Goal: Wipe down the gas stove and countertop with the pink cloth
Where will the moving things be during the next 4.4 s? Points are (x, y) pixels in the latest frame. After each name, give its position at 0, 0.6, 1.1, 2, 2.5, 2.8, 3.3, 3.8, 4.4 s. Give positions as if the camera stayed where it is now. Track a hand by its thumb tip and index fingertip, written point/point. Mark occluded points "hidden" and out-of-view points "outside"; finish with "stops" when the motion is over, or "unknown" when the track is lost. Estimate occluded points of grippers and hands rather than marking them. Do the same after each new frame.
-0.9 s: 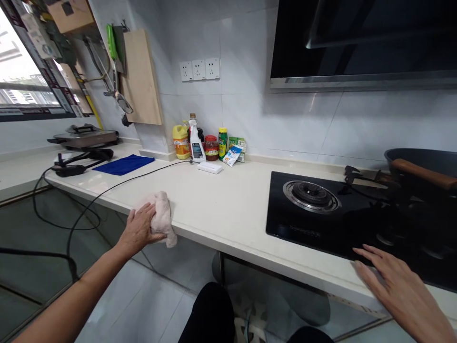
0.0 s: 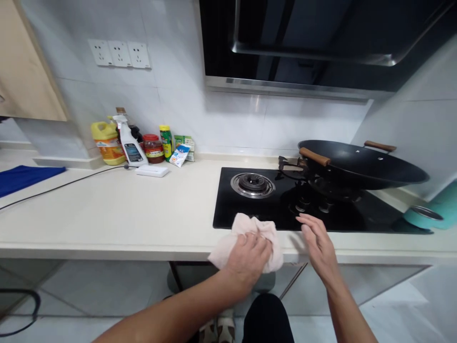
pink cloth: (246, 241) (289, 241) (229, 246) (345, 241) (346, 218) (334, 208) (294, 187) (284, 197) (266, 216)
left hand: (262, 255)/(273, 246) (280, 269)/(289, 248) (201, 218)/(201, 215) (201, 224)/(201, 217) stops
right hand: (303, 231)/(295, 224) (278, 273)/(286, 239) (216, 256)/(213, 236) (353, 247)/(343, 235) (347, 210)/(351, 203) (336, 200)/(332, 198) (290, 189)/(289, 185) unknown

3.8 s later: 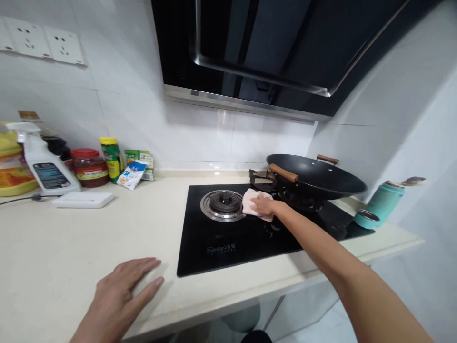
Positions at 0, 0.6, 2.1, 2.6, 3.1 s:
pink cloth: (260, 217) (244, 247) hidden hidden (263, 213)

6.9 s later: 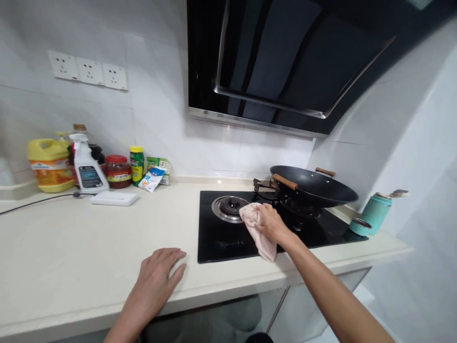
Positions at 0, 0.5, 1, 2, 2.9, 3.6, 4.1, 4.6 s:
pink cloth: (258, 229) hidden hidden (249, 220) (227, 253) (219, 240) (204, 209) (208, 269)
left hand: (182, 265)/(186, 256) (182, 271)/(187, 258) (180, 270)/(186, 257) (182, 265)/(186, 257) (211, 252)/(205, 240) (196, 208)/(193, 206) (159, 211)/(164, 201) (163, 310)/(170, 277)

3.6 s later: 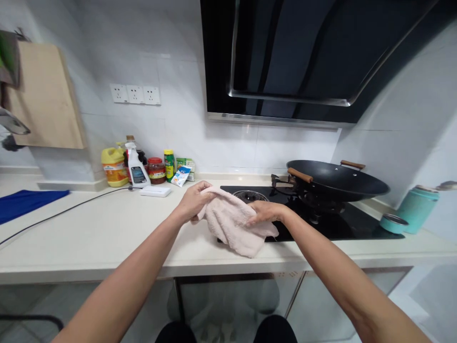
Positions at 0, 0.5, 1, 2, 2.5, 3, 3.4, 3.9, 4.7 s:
pink cloth: (234, 221) (222, 196) (226, 245) (230, 233) (247, 248) (246, 238) (247, 231) (228, 220) (248, 228)
left hand: (214, 194)/(213, 193) (187, 196)/(191, 190) (193, 269)/(197, 247) (207, 243)/(206, 227) (221, 268)/(233, 242) (211, 237)/(214, 231) (217, 222)/(215, 214) (210, 226)/(210, 216) (247, 228)/(236, 215)
right hand: (248, 228)/(244, 221) (261, 200)/(256, 195) (268, 258)/(265, 248) (251, 236)/(247, 220) (273, 262)/(266, 250) (280, 226)/(281, 234) (279, 225)/(277, 221) (248, 220)/(245, 213) (277, 238)/(273, 232)

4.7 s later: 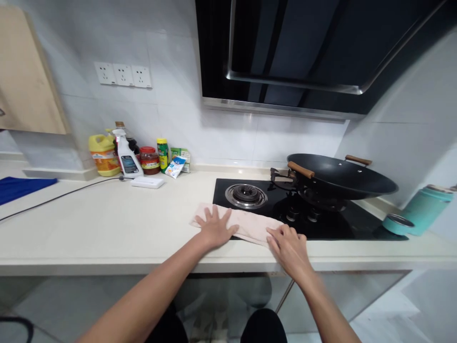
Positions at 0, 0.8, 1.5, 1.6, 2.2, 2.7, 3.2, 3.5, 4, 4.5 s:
pink cloth: (241, 225) (247, 250) (138, 247) (138, 248) (189, 229) (170, 228) (194, 231) (201, 204) (204, 185) (182, 191)
left hand: (239, 225)/(229, 210) (245, 268)/(249, 244) (130, 248)/(127, 235) (142, 249)/(133, 238) (187, 232)/(197, 218) (174, 243)/(182, 217) (207, 231)/(205, 217) (211, 201)/(214, 196) (210, 184)/(208, 179) (190, 190)/(188, 186)
right hand: (270, 236)/(267, 230) (273, 246)/(272, 248) (158, 253)/(167, 239) (163, 257)/(167, 243) (246, 196)/(243, 200) (245, 193)/(241, 197) (240, 192)/(237, 197) (227, 207)/(227, 214) unknown

